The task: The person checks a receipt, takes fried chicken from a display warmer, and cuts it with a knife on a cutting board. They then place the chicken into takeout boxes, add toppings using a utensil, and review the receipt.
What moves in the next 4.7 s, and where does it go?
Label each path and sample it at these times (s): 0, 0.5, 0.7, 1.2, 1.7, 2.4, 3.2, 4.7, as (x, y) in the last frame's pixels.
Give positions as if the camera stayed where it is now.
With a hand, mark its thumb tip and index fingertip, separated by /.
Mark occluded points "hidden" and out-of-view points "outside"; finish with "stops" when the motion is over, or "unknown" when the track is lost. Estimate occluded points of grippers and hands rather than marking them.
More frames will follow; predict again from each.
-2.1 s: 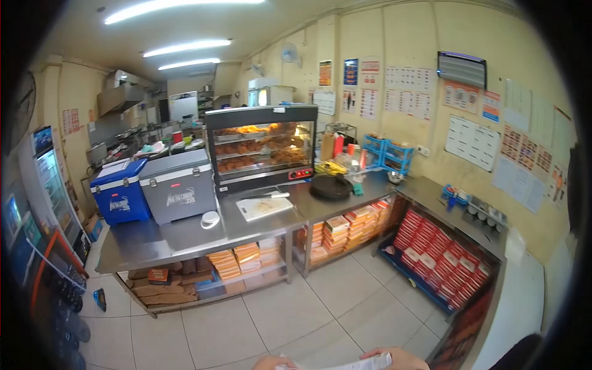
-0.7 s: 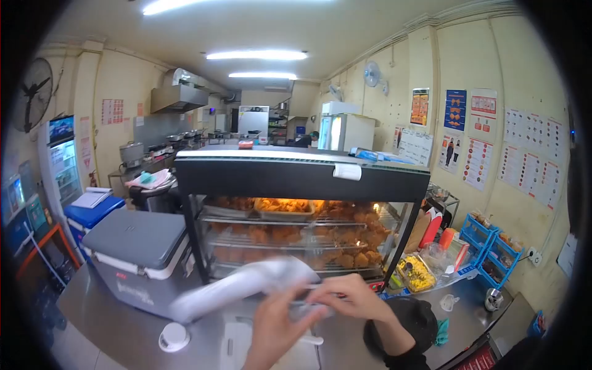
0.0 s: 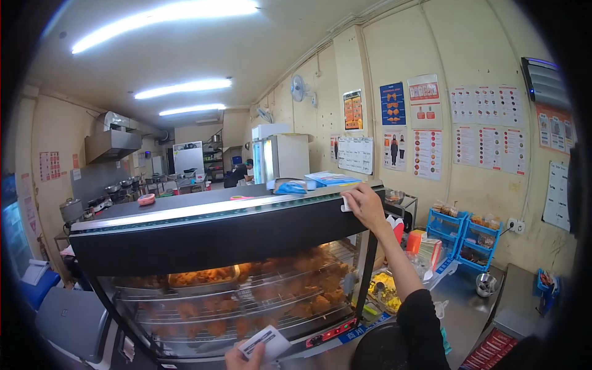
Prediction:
short order receipt: hidden hidden hidden (227, 242) (201, 236) stops
long printed receipt: (265, 344) (297, 338) (274, 336) (189, 304) (170, 368) outside outside outside
left hand: (262, 345)/(260, 339) (293, 340)/(289, 334) (279, 342)/(273, 336) (203, 307)/(195, 299) outside/(175, 362) outside outside outside
right hand: (347, 196)/(350, 194) (315, 307)/(310, 288) (281, 334)/(282, 323) (215, 214)/(221, 210) (191, 215)/(207, 219) outside (243, 308)/(241, 304) (233, 349)/(225, 328)

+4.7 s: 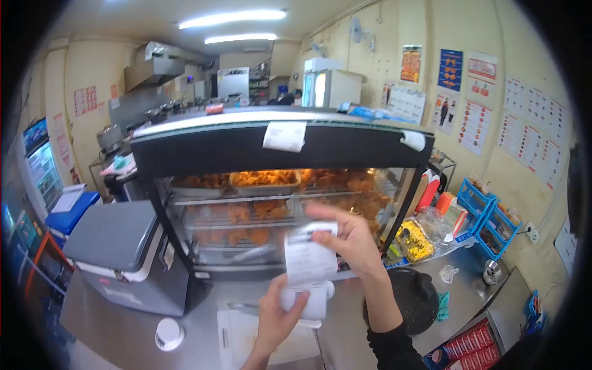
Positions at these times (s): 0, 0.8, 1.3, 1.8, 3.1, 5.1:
long printed receipt: (310, 266) (341, 166) (338, 160) hidden (334, 283) (334, 283)
left hand: (310, 302)/(294, 274) (297, 291)/(270, 269) (315, 329)/(299, 297) unknown
right hand: (319, 225)/(314, 207) (339, 123)/(342, 123) (364, 126)/(369, 124) unknown

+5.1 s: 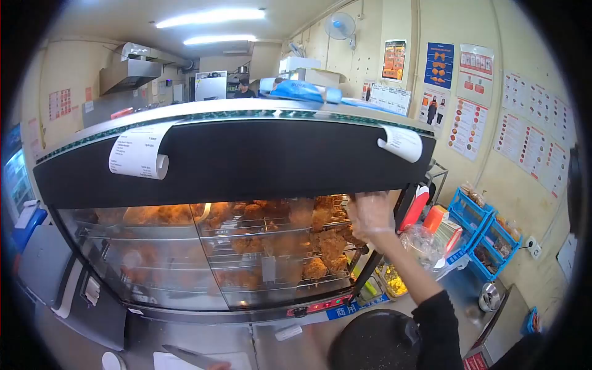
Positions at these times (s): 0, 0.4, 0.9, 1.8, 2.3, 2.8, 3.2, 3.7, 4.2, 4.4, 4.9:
sliding glass warmer door: (217, 254) (225, 264) (288, 240) (292, 249) stops
fried chicken fillet: hidden (386, 330) (385, 353) outside outside outside outside outside outside stops
fried chicken fillet: hidden (387, 342) (384, 368) (388, 365) stops
white-handled kitchen knife: (196, 359) (196, 359) (196, 359) (209, 363) outside outside outside outside outside outside outside
left hand: outside/(227, 363) (287, 286)/(273, 271) (349, 286)/(352, 262) outside outside outside/(188, 369) outside/(175, 364) outside/(85, 367) outside outside outside/(218, 369)
right hand: (356, 210)/(356, 188) (395, 346)/(392, 327) (394, 354)/(379, 340) outside outside outside outside outside outside outside outside

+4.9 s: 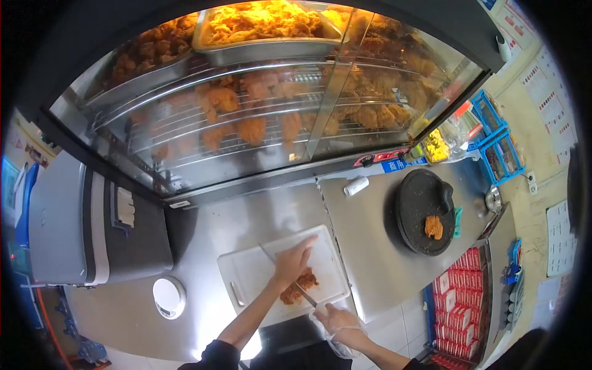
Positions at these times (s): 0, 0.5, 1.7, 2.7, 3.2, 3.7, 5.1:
white-handled kitchen knife: (296, 285) (293, 284) (303, 272) (300, 270) (303, 258) (318, 236) (318, 236)
left hand: (308, 249)/(312, 240) (307, 247)/(315, 237) (313, 243)/(325, 229) (309, 242)/(315, 232) (374, 303)/(364, 297) (490, 252)/(493, 245) (443, 86)/(442, 84)
right hand: (314, 313)/(328, 310) (301, 311)/(313, 303) (316, 295)/(324, 292) (323, 297)/(331, 291) (350, 288)/(346, 272) (496, 208)/(488, 201) (457, 72)/(457, 72)

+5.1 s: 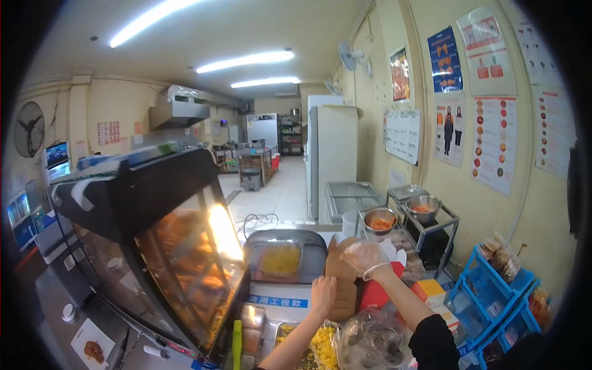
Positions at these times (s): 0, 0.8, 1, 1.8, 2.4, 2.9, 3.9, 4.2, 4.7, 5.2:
fried chicken fillet: (93, 351) (93, 351) (93, 351) (93, 351) (90, 346) (96, 348) hidden outside stops
fried chicken fillet: outside outside outside outside outside outside outside outside (83, 343) (83, 343)
white-handled kitchen knife: (121, 351) (121, 351) (121, 351) (121, 351) (121, 351) (121, 351) (121, 351) (121, 351) (121, 351) (69, 331)
brown paper takeout box: (340, 273) hidden hidden hidden (59, 320) (67, 321) hidden hidden hidden hidden
brown paper takeout box: (341, 282) outside hidden hidden outside stops

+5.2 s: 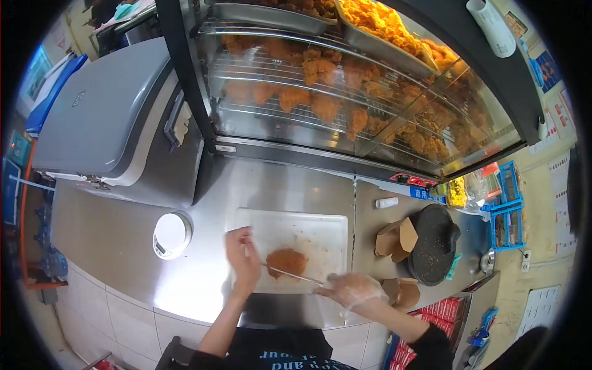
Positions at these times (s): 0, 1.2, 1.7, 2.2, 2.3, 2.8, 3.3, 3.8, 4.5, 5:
white-handled kitchen knife: (294, 276) (280, 260) (274, 267) (280, 266) (277, 266) (296, 265) (272, 253) (289, 263) (303, 260) (296, 262)
left hand: (246, 240)/(247, 230) (305, 227)/(316, 219) (305, 239)/(319, 232) (312, 241)/(325, 236) (312, 241)/(325, 237) (318, 225)/(322, 217) (271, 204)/(262, 180) (322, 239)/(330, 237) (334, 234)/(345, 228) (328, 242)/(339, 236)
right hand: (320, 290)/(338, 284) (289, 295)/(300, 301) (273, 292)/(279, 299) (279, 292)/(285, 303) (277, 290)/(283, 300) (298, 293)/(302, 299) (294, 279)/(301, 273) (292, 287)/(299, 297) (306, 289)/(311, 296) (295, 283)/(300, 289)

